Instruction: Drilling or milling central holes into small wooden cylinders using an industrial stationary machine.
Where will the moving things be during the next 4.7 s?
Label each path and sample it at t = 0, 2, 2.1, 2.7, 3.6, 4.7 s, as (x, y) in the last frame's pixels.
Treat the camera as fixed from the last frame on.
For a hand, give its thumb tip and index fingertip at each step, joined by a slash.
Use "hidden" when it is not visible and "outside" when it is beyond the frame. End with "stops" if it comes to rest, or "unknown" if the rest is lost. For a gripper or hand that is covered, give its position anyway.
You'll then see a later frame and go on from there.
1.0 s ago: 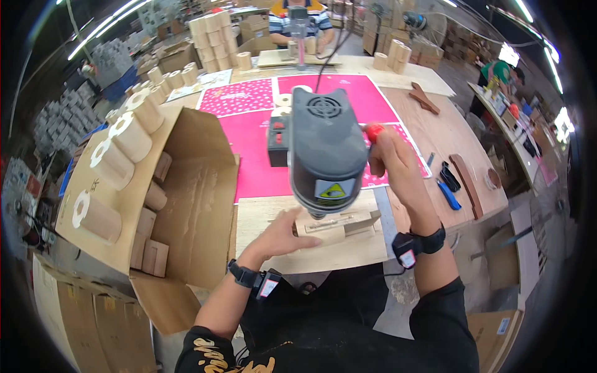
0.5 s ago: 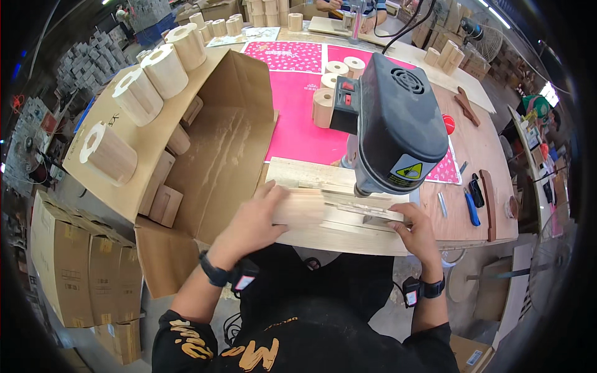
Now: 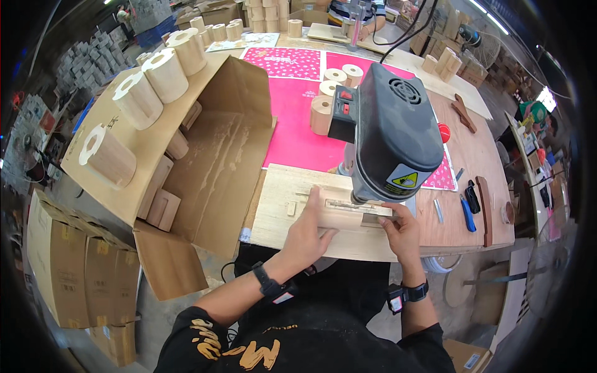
slotted wooden cylinder: (340, 211) (355, 209) (354, 209) (274, 193) (327, 100) hidden
wooden jig with guide rail: (371, 215) (384, 218) (384, 218) (355, 222) stops
left hand: (332, 232)/(315, 190) (350, 222)/(327, 176) (348, 227)/(332, 185) (257, 216)/(264, 194) (336, 117)/(319, 98) (187, 200)/(180, 186)
right hand: (378, 222)/(382, 206) (439, 145)/(432, 140) (434, 147)/(429, 140) (393, 234)/(392, 219) stops

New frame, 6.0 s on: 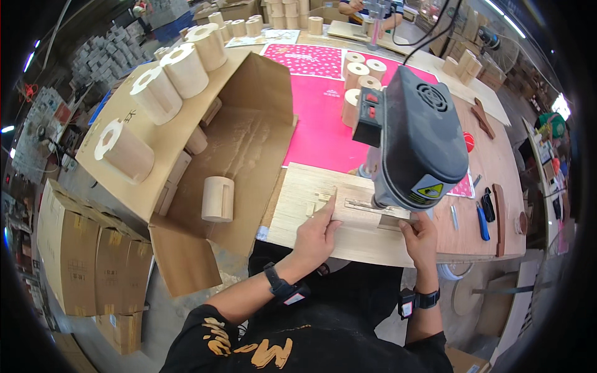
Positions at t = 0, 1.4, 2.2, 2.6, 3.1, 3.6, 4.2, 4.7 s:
slotted wooden cylinder: (357, 210) (369, 214) (375, 211) (300, 230) (334, 212) (353, 211) stops
wooden jig with guide rail: (387, 217) (394, 220) (400, 219) (373, 236) (386, 217) (386, 217) (396, 222) (396, 222)
drill press lever with red knob: (468, 142) (459, 128) (459, 139) (466, 140) (466, 140) (466, 140) (471, 173) (428, 245)
left hand: (338, 227)/(333, 197) (346, 232)/(336, 202) (368, 224)/(348, 180) (294, 253)/(296, 222) (310, 229)/(322, 200) (346, 233)/(327, 191) (343, 228)/(327, 193) (341, 229)/(327, 196)
right hand: (400, 225)/(404, 209) (452, 132)/(447, 138) (462, 147)/(452, 143) (400, 242)/(401, 228) (407, 223)/(411, 210) (399, 225)/(407, 207) (462, 171)/(459, 178) (421, 229)/(422, 222)

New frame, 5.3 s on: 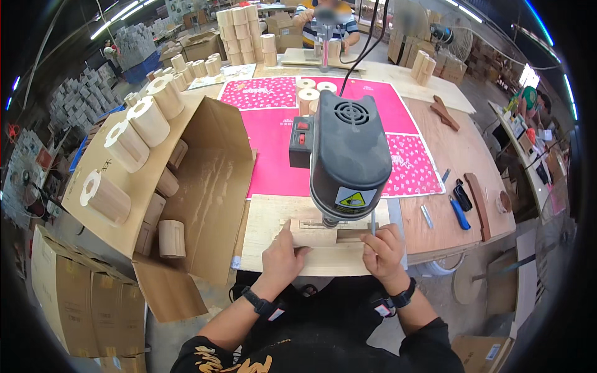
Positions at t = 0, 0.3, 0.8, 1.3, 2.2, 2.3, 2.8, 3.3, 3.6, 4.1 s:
slotted wooden cylinder: (313, 231) (328, 232) (333, 233) (311, 242) (292, 239) (303, 240) (329, 228) (323, 229) (322, 230) (313, 227)
wooden jig with guide rail: (347, 233) (347, 233) (347, 233) (345, 244) (346, 239) (345, 239) (371, 225) (356, 231) (343, 236) (338, 229)
drill press lever with red knob: (374, 251) (397, 143) (375, 249) (406, 142) (406, 142) (406, 142) hidden hidden hidden (412, 145)
left hand: (308, 249)/(288, 220) (319, 248)/(300, 221) (327, 249)/(307, 219) (312, 256)/(282, 216) (277, 258)/(284, 237) (287, 258)/(294, 236) (326, 239)/(303, 206) (328, 246)/(304, 211) (326, 245)/(304, 209) (319, 249)/(290, 215)
right hand: (365, 244)/(365, 236) (399, 149)/(393, 157) (365, 239)/(366, 233) (377, 216)/(378, 207) (371, 243)/(373, 230) (371, 244)/(372, 230) (373, 220)/(377, 204) (370, 228)/(377, 210) (365, 229)/(369, 212) (409, 133)/(398, 145)

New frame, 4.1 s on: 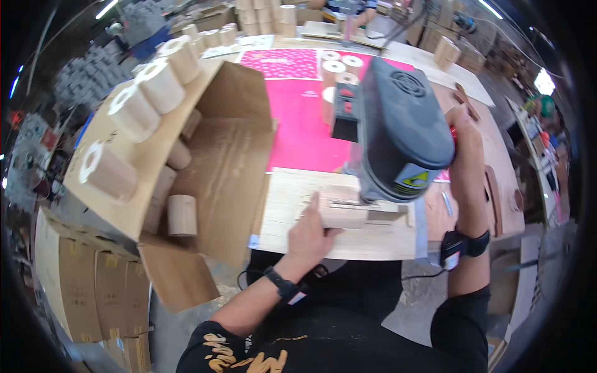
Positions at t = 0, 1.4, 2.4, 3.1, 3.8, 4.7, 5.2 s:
slotted wooden cylinder: (342, 208) (363, 214) (304, 218) (317, 116) stops
slotted wooden cylinder: (182, 215) (182, 215) (182, 215) (182, 215) (217, 207) (331, 213) (343, 210)
wooden jig with guide rail: (379, 214) (379, 214) (370, 225) (361, 221) (359, 222) (368, 219) (378, 215)
drill press lever with red knob: (454, 131) (433, 235) (451, 129) stops
left hand: (342, 231)/(315, 193) (358, 235)/(333, 197) (278, 238)/(288, 221) (331, 132)/(316, 110) (227, 201)/(198, 179) (326, 207)/(302, 199) (331, 233)/(315, 208)
right hand: (455, 118)/(441, 128) (423, 212)/(424, 203) (394, 230)/(396, 215) (398, 229)/(398, 215) (401, 225)/(400, 208) (391, 223)/(392, 210) (392, 219)/(397, 197)

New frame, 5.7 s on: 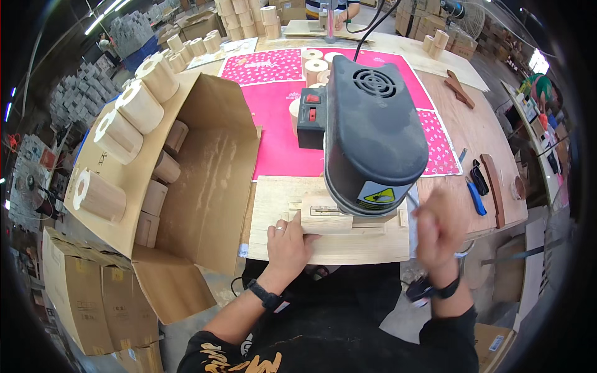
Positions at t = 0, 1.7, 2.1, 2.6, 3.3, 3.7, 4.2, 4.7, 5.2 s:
slotted wooden cylinder: (326, 214) (328, 233) (290, 245) (312, 231) (334, 215) (327, 215) (329, 214) (346, 214) (343, 224)
wooden jig with guide rail: (365, 221) (366, 231) (349, 239) (367, 216) (379, 207) (365, 221) (365, 221) (365, 221) (384, 224)
drill press lever with red knob: (432, 220) (431, 124) (431, 124) (431, 124) (440, 164) (444, 185) (438, 214) (390, 242) (423, 121)
left hand: (315, 235)/(298, 213) (317, 244)/(305, 207) (282, 264)/(276, 234) (295, 243)/(304, 220) (322, 230)/(307, 198) (319, 234)/(299, 202) (324, 234)/(302, 202) (338, 234)/(318, 204) (342, 235)/(330, 194)
right hand: (416, 209)/(416, 204) (379, 233)/(381, 216) (387, 238)/(388, 226) (394, 223)/(396, 208) (410, 183)/(410, 164) (438, 180)/(435, 180) (418, 201)/(417, 187) (382, 230)/(387, 228) (420, 135)/(412, 136)

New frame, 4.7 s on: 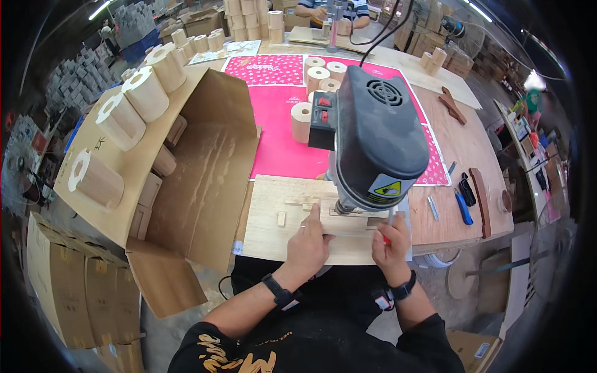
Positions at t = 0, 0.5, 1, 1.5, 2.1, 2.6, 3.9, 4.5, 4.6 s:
slotted wooden cylinder: (342, 215) (338, 223) (279, 246) (299, 230) (328, 214) (322, 216) (342, 218) (293, 240) (272, 234)
wooden jig with guide rail: (374, 221) (381, 225) (339, 239) (352, 228) (360, 218) (372, 223) (372, 223) (348, 238) (352, 234)
drill press lever with red knob: (386, 241) (421, 131) (433, 129) (433, 129) (433, 129) (405, 248) (392, 231) (426, 132) (426, 132)
left hand: (332, 236)/(314, 205) (337, 235)/(326, 196) (269, 268)/(264, 233) (283, 242)/(292, 224) (321, 237)/(296, 199) (318, 236)/(294, 201) (335, 237)/(313, 199) (286, 257)/(281, 230) (265, 252)/(262, 220)
right hand: (377, 231)/(382, 229) (418, 144)/(410, 145) (381, 239)/(379, 227) (384, 228)/(384, 215) (390, 208)/(392, 198) (387, 232)/(396, 225) (373, 230)/(377, 223) (379, 241)/(378, 226) (384, 238)/(385, 223)

